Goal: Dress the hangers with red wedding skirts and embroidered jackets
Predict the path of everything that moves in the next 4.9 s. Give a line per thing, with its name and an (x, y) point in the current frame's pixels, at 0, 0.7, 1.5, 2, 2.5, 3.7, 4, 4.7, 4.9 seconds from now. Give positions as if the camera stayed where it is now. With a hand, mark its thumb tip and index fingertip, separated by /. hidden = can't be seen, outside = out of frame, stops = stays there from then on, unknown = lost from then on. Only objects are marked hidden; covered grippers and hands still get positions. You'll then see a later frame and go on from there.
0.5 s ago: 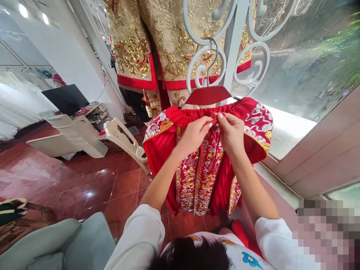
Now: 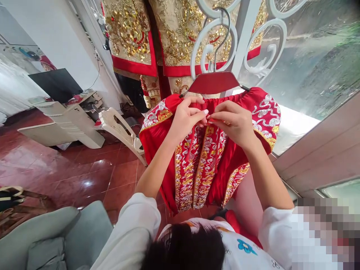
red embroidered wedding skirt: (205, 150) (207, 142) (211, 144) (209, 143) (211, 139) (211, 141) (209, 144) stops
left hand: (207, 111)/(206, 105) (213, 118)/(209, 117) (204, 108)/(202, 109) (206, 106)/(205, 104) (200, 111)/(183, 111) (199, 123)/(195, 130) (200, 125)/(195, 132) (198, 107)/(201, 120) (196, 110)/(203, 118)
right hand: (213, 120)/(209, 122) (213, 125)/(211, 129) (245, 111)/(241, 114) (239, 112)/(250, 118) (241, 115)/(254, 122) (234, 122)/(247, 135) (231, 121)/(241, 134) (251, 109)/(247, 118) (247, 113)/(241, 120)

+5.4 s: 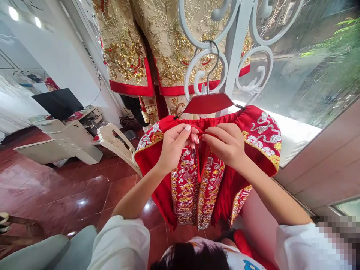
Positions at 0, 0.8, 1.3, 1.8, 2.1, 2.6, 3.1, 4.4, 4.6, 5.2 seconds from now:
red embroidered wedding skirt: (204, 168) (204, 164) (206, 164) (204, 163) (205, 160) (205, 162) stops
left hand: (193, 127)/(197, 135) (194, 133)/(201, 131) (206, 145)/(208, 136) (187, 149)/(188, 151) (209, 170)/(214, 168) (207, 147)/(203, 154) (190, 137)/(182, 148) (205, 140)/(205, 144) (190, 140)/(192, 146) (197, 131)/(195, 135)
right hand: (206, 139)/(202, 139) (227, 140)/(234, 123) (219, 179)/(212, 174) (220, 142)/(218, 148) (213, 147)/(217, 156) (215, 145)/(219, 155) (229, 131)/(239, 141) (213, 135)/(208, 137) (228, 134)/(224, 134) (233, 135)/(234, 138)

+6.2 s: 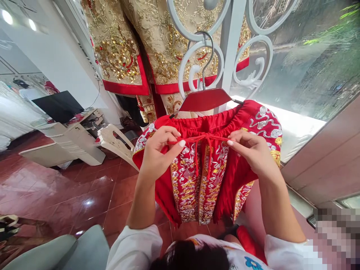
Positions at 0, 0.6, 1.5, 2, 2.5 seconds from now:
left hand: (182, 142)/(177, 151) (187, 121)/(183, 139) (152, 134)/(149, 133) (155, 153)/(137, 140) (209, 187)/(211, 179)
right hand: (229, 142)/(232, 148) (239, 118)/(243, 134) (253, 112)/(250, 105) unknown

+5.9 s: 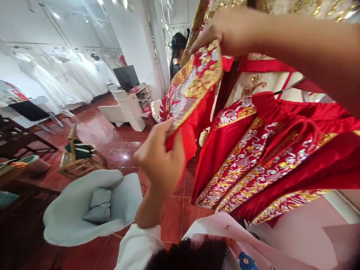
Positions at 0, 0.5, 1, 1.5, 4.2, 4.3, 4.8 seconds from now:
red jacket with gold and silver embroidery: (188, 105) (246, 147) (250, 147) (258, 146) (223, 150) (226, 145) (230, 142)
left hand: (177, 130)/(177, 121) (230, 160)/(225, 146) (219, 151)/(199, 141) (262, 121)/(239, 101) (259, 92)/(229, 93) (258, 93)/(229, 96) (256, 95)/(230, 99)
right hand: (218, 41)/(202, 45) (300, 75)/(272, 80) (317, 67)/(293, 82) (303, 76)/(288, 86) outside outside outside

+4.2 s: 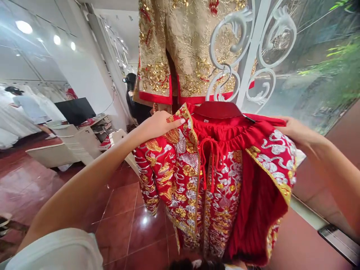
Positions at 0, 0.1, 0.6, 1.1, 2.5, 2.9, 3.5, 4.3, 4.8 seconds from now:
red embroidered wedding skirt: (233, 184) (233, 184) (233, 184) (233, 184) hidden (218, 168) (224, 167) (214, 147) (207, 132)
red jacket with gold and silver embroidery: (174, 173) (175, 168) (178, 164) (183, 167) (203, 155) (198, 161) (199, 160) (204, 159) (202, 159)
left hand: (185, 122)/(165, 125) (185, 122)/(166, 127) (185, 123)/(170, 128) (187, 124)/(180, 114) unknown
right hand: (260, 127)/(257, 129) (260, 137)/(259, 143) (298, 88)/(297, 96) (269, 138)/(270, 131) (230, 182)/(224, 180) (309, 188)/(303, 182) (324, 192)/(313, 186) (220, 182)/(220, 167) (234, 176)/(228, 166)

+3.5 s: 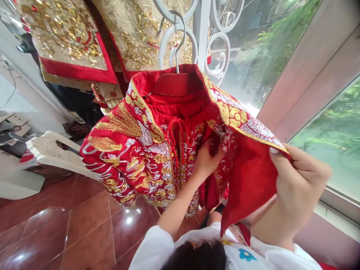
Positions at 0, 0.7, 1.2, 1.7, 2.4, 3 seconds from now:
red embroidered wedding skirt: (194, 150) (180, 131) (169, 115) stops
red jacket with gold and silver embroidery: (166, 150) (171, 148) (170, 147) (170, 148) (170, 158) (177, 154)
right hand: (273, 151)/(265, 148) (191, 168)/(189, 151) (204, 156)/(198, 147) (226, 136)/(227, 146) (175, 117)/(188, 81) (214, 95)/(205, 73)

